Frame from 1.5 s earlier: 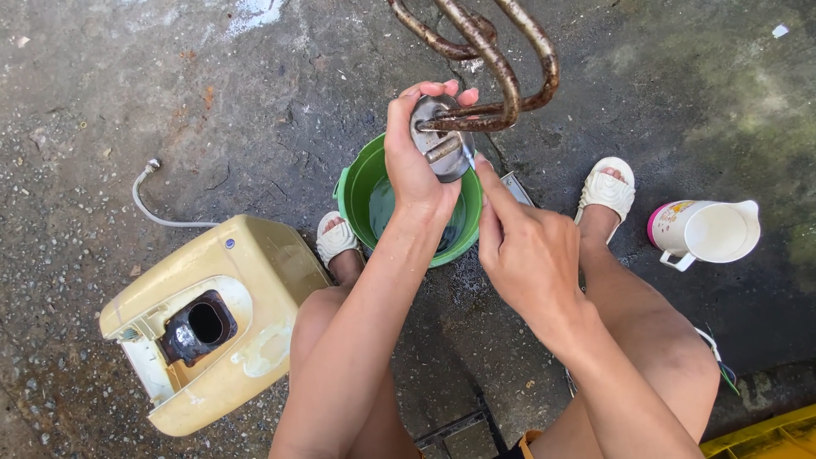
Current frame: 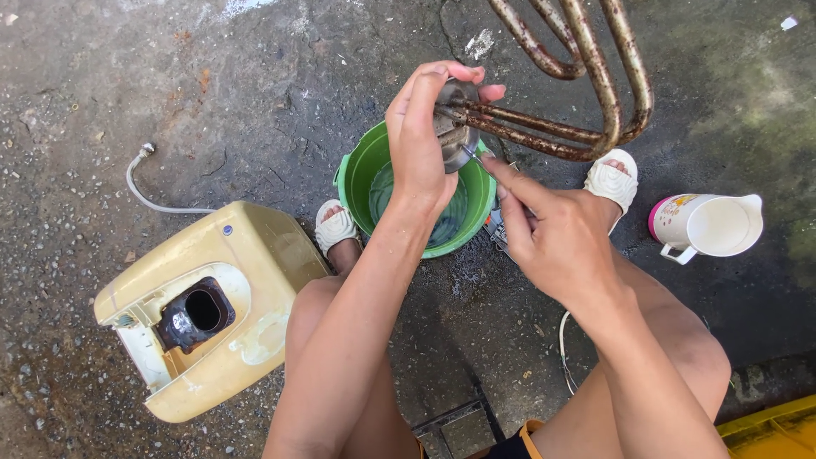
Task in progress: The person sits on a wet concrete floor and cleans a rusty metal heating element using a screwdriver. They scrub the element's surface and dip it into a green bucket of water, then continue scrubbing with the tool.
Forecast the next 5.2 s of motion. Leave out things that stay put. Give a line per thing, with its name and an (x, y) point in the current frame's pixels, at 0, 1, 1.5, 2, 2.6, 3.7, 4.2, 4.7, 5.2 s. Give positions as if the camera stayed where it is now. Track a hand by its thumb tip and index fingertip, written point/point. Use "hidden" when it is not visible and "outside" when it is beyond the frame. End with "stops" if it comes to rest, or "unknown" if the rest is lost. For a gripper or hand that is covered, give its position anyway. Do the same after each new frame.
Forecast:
rusty metal heating element: (542, 143) (544, 154) (543, 158) (535, 142) (498, 126) (505, 121) (506, 121) (516, 121) (498, 120)
thin metal screwdriver: (477, 157) (471, 159) (480, 151) (486, 143) (496, 173) (480, 146) (477, 144) (475, 145) (467, 143)
left hand: (442, 78)/(467, 77) (442, 75)/(470, 77) (441, 78)/(469, 77) (449, 83)/(472, 84) (433, 83)/(458, 84) (425, 82)/(450, 75) (420, 79)/(444, 73) (423, 84)/(446, 78) (423, 87)/(448, 79)
right hand: (519, 194)/(495, 155) (514, 197)/(486, 162) (514, 194)/(484, 160) (524, 179)/(499, 141) (510, 186)/(494, 151) (503, 188)/(494, 145) (501, 191)/(493, 148) (502, 190)/(491, 146) (504, 181)/(488, 142)

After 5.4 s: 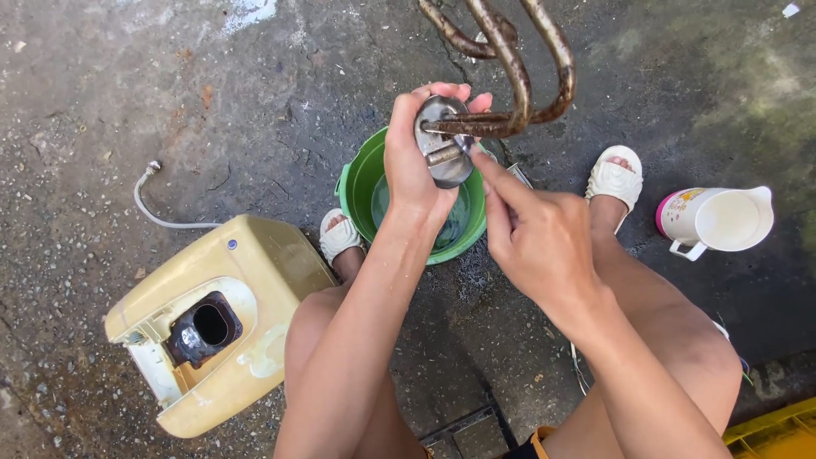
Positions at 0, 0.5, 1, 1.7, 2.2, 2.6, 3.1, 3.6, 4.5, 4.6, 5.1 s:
rusty metal heating element: (491, 126) (496, 129) (493, 123) (491, 143) (516, 213) (514, 203) (509, 217) (518, 218) (532, 210) (530, 219) (532, 226)
thin metal screwdriver: (467, 149) (469, 142) (495, 164) (533, 196) (532, 206) (554, 207) (553, 203) (538, 195) (526, 195) (533, 193) (533, 194)
left hand: (420, 94)/(445, 87) (421, 94)/(446, 88) (423, 93)/(450, 87) (454, 107)/(486, 119) (471, 121)/(498, 138) (474, 120)/(501, 134) (462, 117)/(491, 131) (470, 120)/(498, 136) (480, 122)/(508, 139) (479, 123)/(506, 139) (473, 122)/(502, 135)
right hand: (506, 187)/(486, 147) (503, 193)/(484, 151) (502, 188)/(482, 147) (529, 205)/(506, 176) (541, 224)/(525, 216) (537, 215)/(514, 195) (530, 208)/(511, 186) (525, 207)/(516, 187) (531, 217)/(523, 198) stops

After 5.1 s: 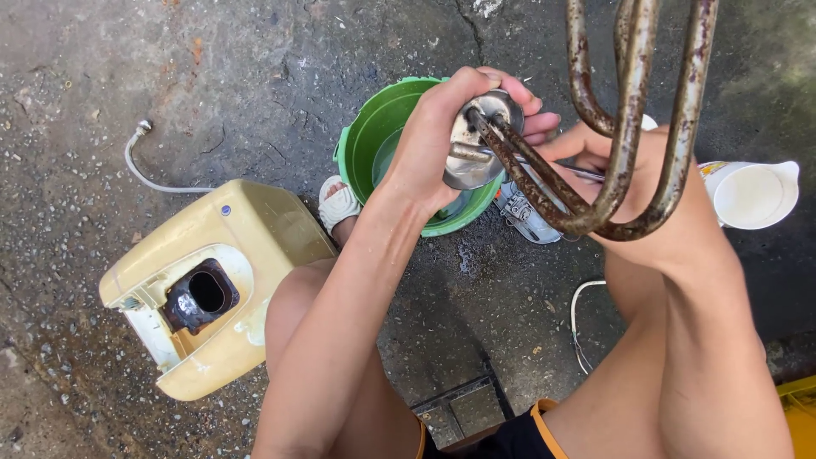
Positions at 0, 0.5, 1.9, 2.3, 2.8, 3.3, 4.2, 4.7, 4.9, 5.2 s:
rusty metal heating element: (548, 204) (505, 133) (547, 127) (542, 134) (533, 128) (521, 109) (530, 98) (499, 67) (484, 66) (488, 65)
thin metal screwdriver: (551, 167) (542, 171) (538, 169) (537, 168) (535, 175) (531, 174) (503, 161) (503, 160) (498, 162) (495, 159)
left hand: (485, 81)/(518, 96) (468, 76)/(501, 87) (470, 77)/(503, 82) (473, 80)/(507, 87) (463, 75)/(498, 81) (460, 70)/(493, 77) (465, 69)/(501, 73) (460, 68)/(490, 62) (455, 71)/(491, 73) (458, 73)/(493, 75)
right hand: (541, 197)/(541, 167) (535, 174)/(531, 160) (532, 174)/(528, 162) (533, 174)/(525, 159) (531, 182)/(525, 172) (532, 175)/(519, 167) (532, 178)/(520, 167) (538, 175)/(521, 172) stops

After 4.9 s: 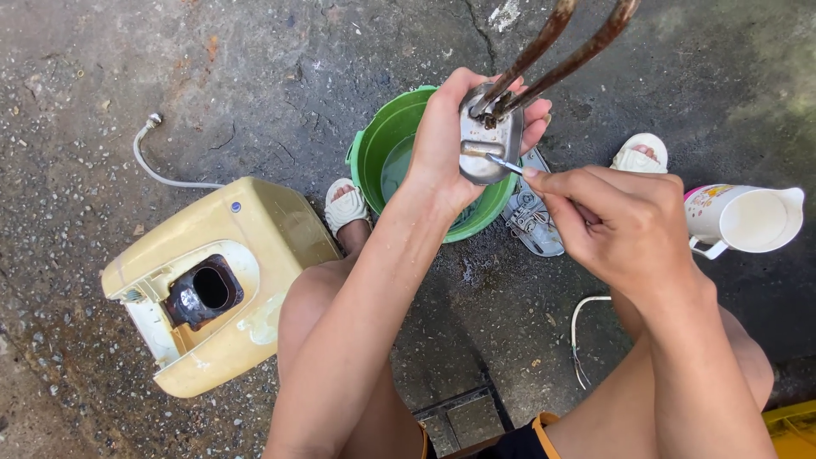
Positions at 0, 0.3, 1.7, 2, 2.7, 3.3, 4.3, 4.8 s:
rusty metal heating element: (510, 77) (514, 76) (545, 89) (540, 86) (533, 77) (535, 80) (574, 120) (586, 142)
thin metal screwdriver: (520, 171) (517, 168) (553, 174) (566, 180) (557, 179) (559, 183) (552, 177) (551, 173)
left hand: (482, 80)/(517, 84) (484, 82)/(519, 86) (489, 86)/(524, 87) (480, 79)/(517, 79) (476, 77)/(508, 77) (485, 81)/(514, 80) (493, 89)/(528, 95) (496, 84)/(532, 91)
right hand: (553, 184)/(541, 185) (555, 186)/(539, 183) (553, 182)/(547, 168) (564, 186)/(556, 170) (552, 182)/(541, 168) (550, 191)/(539, 172) (551, 182)/(540, 164) (542, 174)/(536, 158)

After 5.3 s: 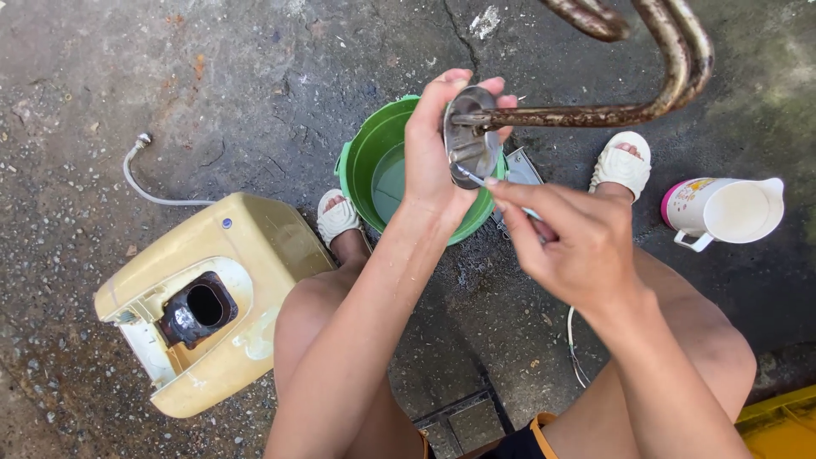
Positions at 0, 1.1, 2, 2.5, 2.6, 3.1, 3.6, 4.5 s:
rusty metal heating element: (580, 116) (505, 74) (476, 77) (515, 86) (526, 94) (529, 93) (545, 110) (539, 129)
thin metal screwdriver: (497, 191) (473, 183) (465, 179) (476, 187) (468, 189) (460, 185) (484, 167) (482, 165)
left hand: (453, 88)/(465, 73) (409, 84)/(432, 69) (403, 91)/(421, 70) (402, 92)/(425, 72) (393, 87)/(420, 69) (389, 85)/(415, 67) (398, 90)/(426, 71) (411, 81)/(448, 73)
right hand: (514, 202)/(497, 185) (502, 205)/(494, 196) (495, 205)/(481, 189) (484, 198)/(477, 185) (485, 202)/(477, 186) (478, 202)/(470, 187) (491, 181)/(484, 160) (500, 184)/(489, 164)

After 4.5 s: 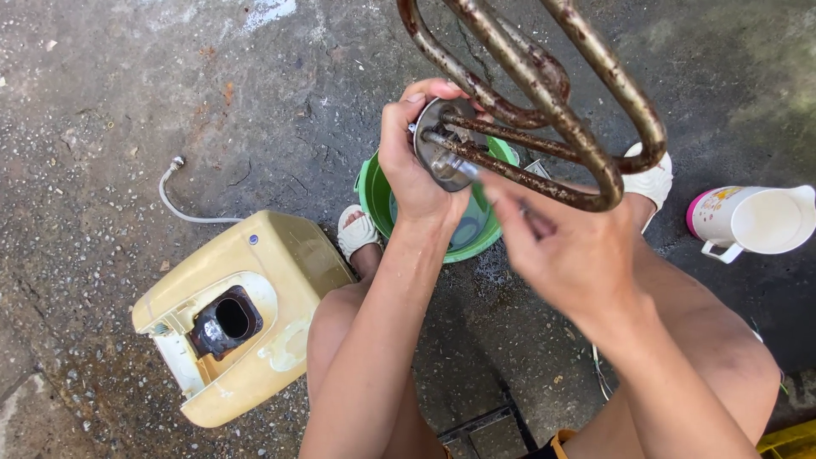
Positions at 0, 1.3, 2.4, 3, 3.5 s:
rusty metal heating element: (535, 143) (533, 150) (414, 152) (419, 175) (424, 170)
thin metal screwdriver: (482, 179) (498, 150) (505, 158) (478, 143) (471, 149)
left hand: (413, 102)/(447, 94) (418, 98)/(451, 91) (404, 96)/(421, 91) (401, 98)/(430, 93) (402, 104)/(431, 99)
right hand: (499, 195)/(488, 177) (527, 178)/(511, 152) (512, 177)/(506, 154) (506, 180)/(494, 147) (497, 183)/(485, 157)

